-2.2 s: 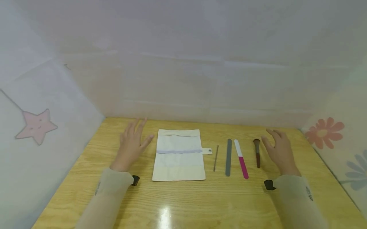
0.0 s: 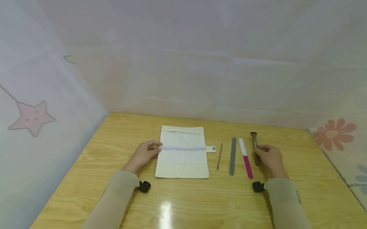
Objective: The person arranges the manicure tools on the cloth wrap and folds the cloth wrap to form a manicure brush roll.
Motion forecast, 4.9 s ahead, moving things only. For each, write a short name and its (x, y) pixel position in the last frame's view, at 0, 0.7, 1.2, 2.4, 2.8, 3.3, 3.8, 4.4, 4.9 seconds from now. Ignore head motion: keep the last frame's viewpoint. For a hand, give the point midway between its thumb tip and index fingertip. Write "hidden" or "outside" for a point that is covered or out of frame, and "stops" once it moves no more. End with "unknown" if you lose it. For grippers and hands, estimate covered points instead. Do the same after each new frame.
makeup brush with dark red handle: (255, 148) (238, 142) (223, 139) (186, 131) (179, 131) (174, 134) (170, 140) (170, 140) (168, 145)
right hand: (250, 148) (232, 141) (217, 136) (182, 129) (175, 129) (169, 132) (165, 137) (166, 132) (166, 136)

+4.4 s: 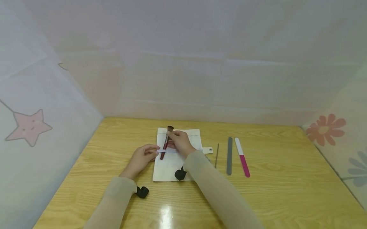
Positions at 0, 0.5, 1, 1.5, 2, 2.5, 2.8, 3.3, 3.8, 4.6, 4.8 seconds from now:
makeup brush with dark red handle: (166, 142) (165, 147) (163, 150) (162, 154) stops
right hand: (162, 134) (162, 138) (160, 139) (158, 144) (161, 140) (189, 137) (216, 138) (237, 142) (238, 151) stops

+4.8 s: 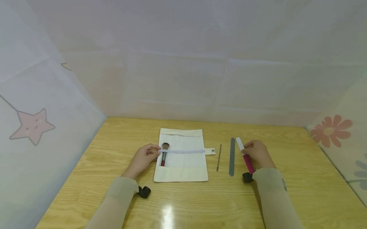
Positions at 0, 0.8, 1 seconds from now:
pink and white nail file: (246, 156) (241, 149) (237, 148)
right hand: (239, 150) (236, 140) (232, 139)

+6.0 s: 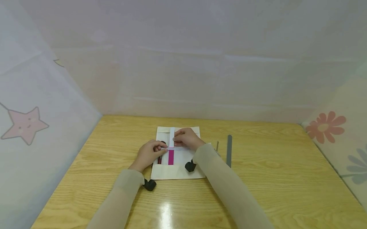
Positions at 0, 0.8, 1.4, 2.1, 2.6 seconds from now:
pink and white nail file: (171, 148) (171, 152) (170, 156) stops
left hand: (162, 149) (163, 149) (162, 149) (172, 146) (173, 150)
right hand: (168, 138) (168, 143) (172, 138) (210, 133) (224, 139)

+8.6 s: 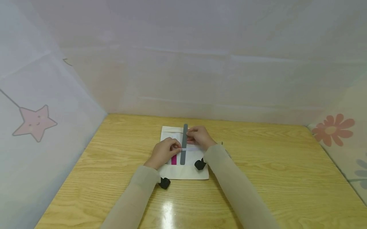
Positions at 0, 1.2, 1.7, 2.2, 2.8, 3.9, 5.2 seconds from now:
gray nail file: (184, 144) (183, 151) (183, 151) (183, 156) stops
thin metal cuticle pusher: (222, 144) (222, 144) (222, 144) (222, 144) (222, 144) (226, 153) (209, 139)
left hand: (176, 150) (176, 150) (176, 150) (180, 150) (183, 150) stops
right hand: (181, 133) (179, 136) (178, 137) (194, 135) (217, 143) (219, 150) (205, 131)

